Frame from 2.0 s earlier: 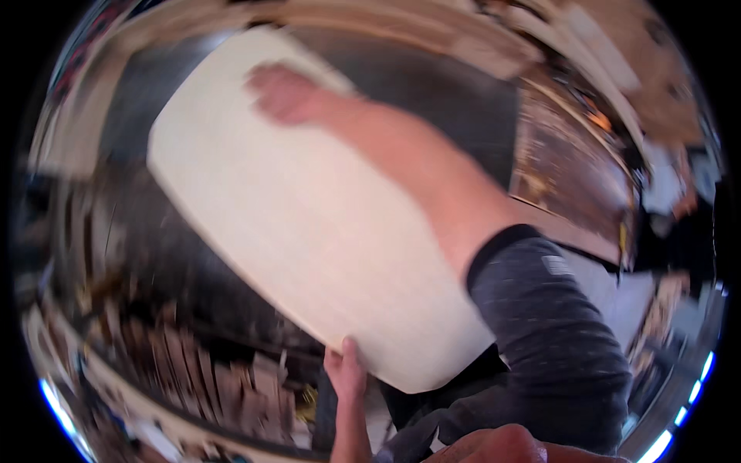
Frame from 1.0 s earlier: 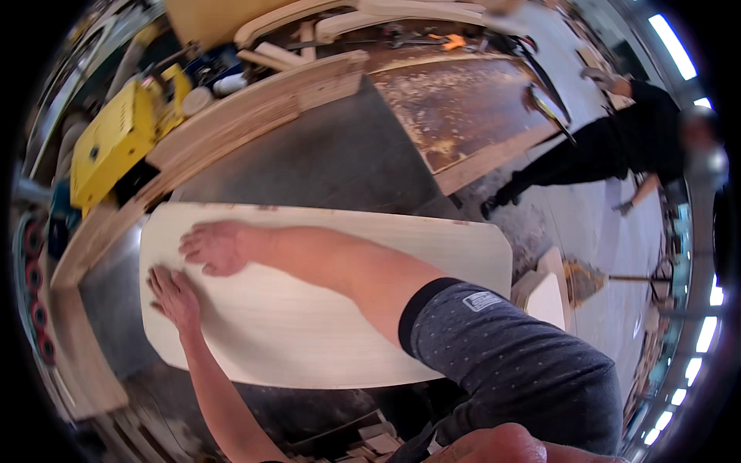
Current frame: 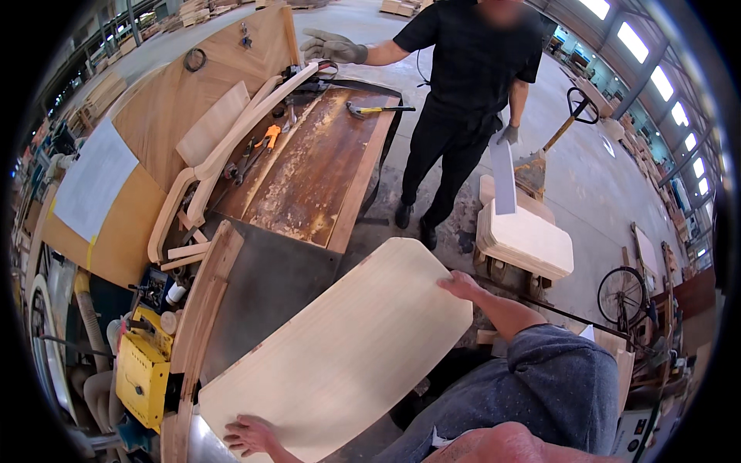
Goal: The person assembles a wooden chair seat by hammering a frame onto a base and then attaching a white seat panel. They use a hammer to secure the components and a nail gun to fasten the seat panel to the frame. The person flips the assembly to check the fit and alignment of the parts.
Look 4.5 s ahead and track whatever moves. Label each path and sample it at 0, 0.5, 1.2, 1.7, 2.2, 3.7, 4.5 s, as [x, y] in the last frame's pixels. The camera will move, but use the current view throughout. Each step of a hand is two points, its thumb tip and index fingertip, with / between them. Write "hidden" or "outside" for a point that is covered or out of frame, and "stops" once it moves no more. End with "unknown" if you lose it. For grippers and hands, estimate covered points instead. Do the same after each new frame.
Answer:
pale wooden panel with clipped corners: [345, 351] [350, 348] [330, 369] [326, 368] [343, 354] stops

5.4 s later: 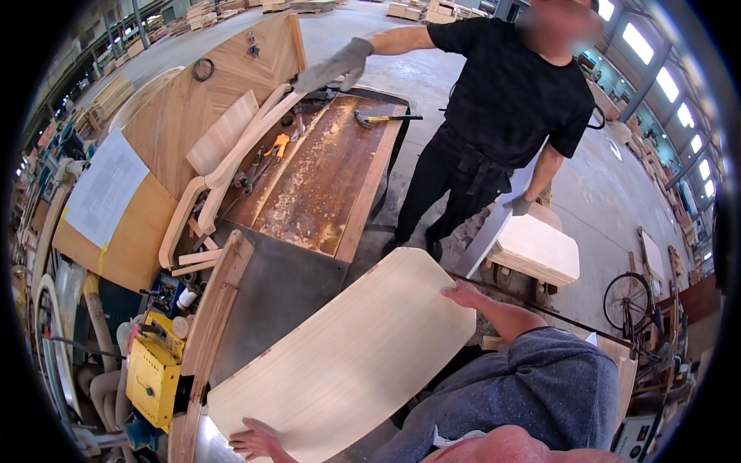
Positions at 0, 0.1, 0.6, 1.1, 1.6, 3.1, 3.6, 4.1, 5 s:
pale wooden panel with clipped corners: [352, 357] [348, 359] [328, 381] [321, 384] [319, 386] [312, 380] stops
right hand: [440, 290]/[454, 285] [436, 289]/[449, 284] [446, 284]/[455, 277] [453, 277]/[456, 275] [454, 276]/[457, 277] [443, 255]/[447, 259] [441, 248]/[447, 250] [437, 236]/[442, 239] [433, 235]/[438, 235]

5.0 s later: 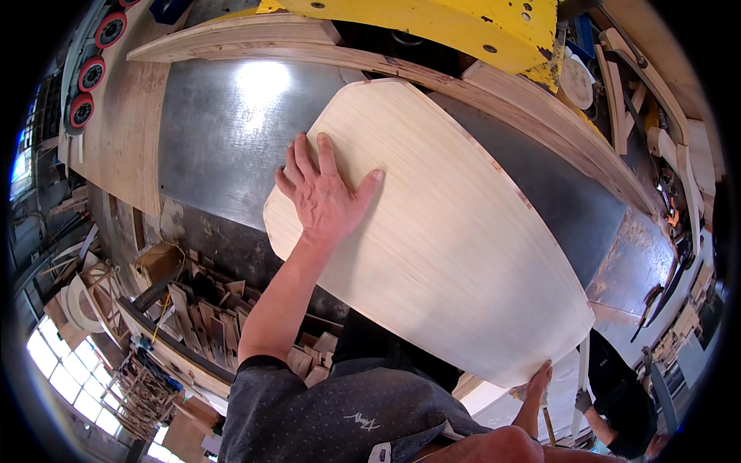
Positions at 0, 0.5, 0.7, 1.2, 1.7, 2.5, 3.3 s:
pale wooden panel with clipped corners: [431, 234] [431, 233] [431, 233] [434, 232] [437, 231] [434, 237] [410, 242]
left hand: [377, 174]/[320, 136] [374, 175]/[317, 140] [375, 176]/[315, 142] [375, 178]/[313, 146] [378, 178]/[313, 148] [379, 170]/[321, 135] [365, 157]/[323, 109]
right hand: [551, 360]/[546, 356] [555, 356]/[550, 352] [559, 354]/[554, 351] [566, 349]/[559, 346] [572, 342]/[566, 339] [549, 357]/[543, 355] [497, 381]/[491, 379]

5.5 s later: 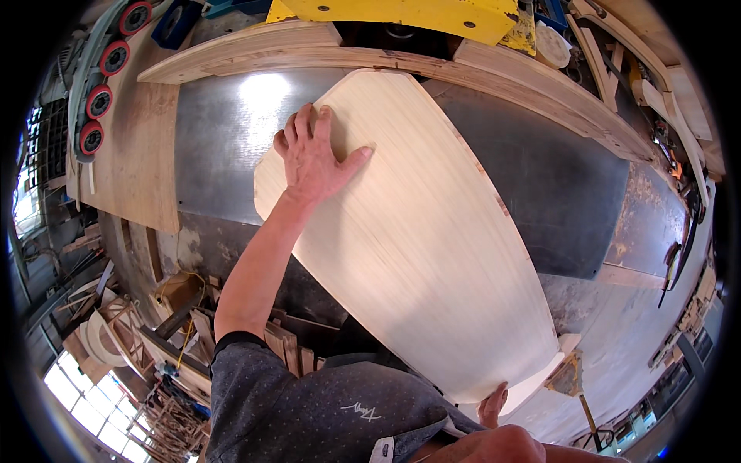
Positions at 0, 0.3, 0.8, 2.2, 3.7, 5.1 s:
pale wooden panel with clipped corners: [411, 234] [411, 233] [412, 232] [392, 209] [293, 172] [281, 171]
left hand: [363, 152]/[326, 107] [362, 153]/[327, 110] [362, 151]/[325, 111] [280, 256]/[295, 243] [168, 220]/[179, 226] [166, 229]/[181, 236]
right hand: [506, 382]/[500, 379] [509, 381]/[505, 379] [514, 378]/[506, 378] [545, 273]/[568, 253] [376, 207]/[377, 167] [360, 203]/[360, 161]

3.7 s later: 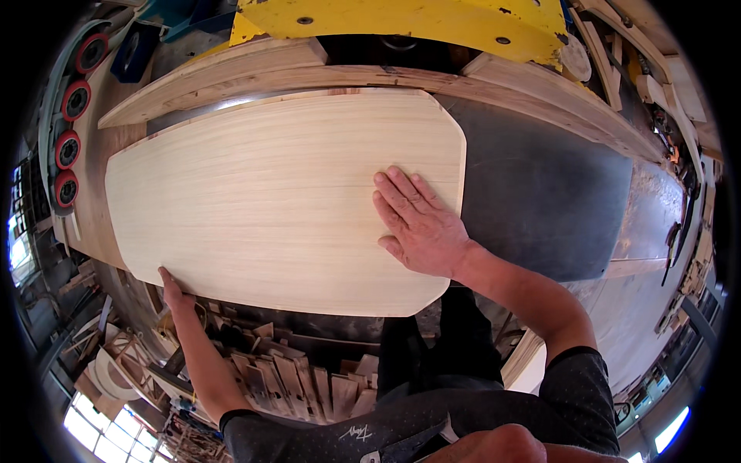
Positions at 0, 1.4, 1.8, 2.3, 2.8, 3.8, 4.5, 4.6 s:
pale wooden panel with clipped corners: [284, 203] [270, 202] [278, 208] [286, 221] [295, 226] [313, 237] [317, 244] [318, 242]
left hand: [159, 265]/[171, 268] [159, 274]/[175, 277] [170, 286]/[187, 286] [186, 310]/[204, 310] [199, 322]/[217, 321] [229, 347]/[245, 340] [237, 352]/[253, 344] [239, 353]/[255, 346]
right hand: [382, 240]/[378, 196] [364, 239]/[358, 193] [375, 240]/[367, 194] [388, 244]/[375, 200] [398, 242]/[382, 199] [418, 240]/[395, 200] unknown

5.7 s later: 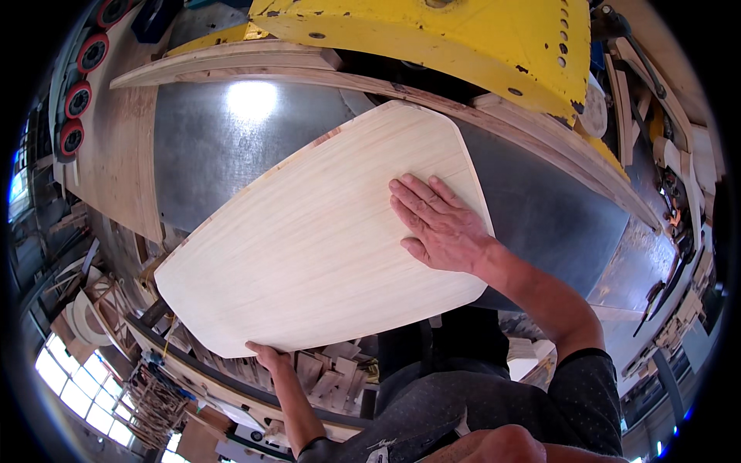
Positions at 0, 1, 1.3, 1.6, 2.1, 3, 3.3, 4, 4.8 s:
left hand: [244, 340]/[260, 332] [249, 343]/[262, 334] [249, 344]/[262, 335] [248, 342]/[262, 334] [244, 341]/[258, 332] [242, 341]/[256, 333] [241, 340]/[254, 331] [246, 346]/[261, 339] [275, 362]/[288, 352]

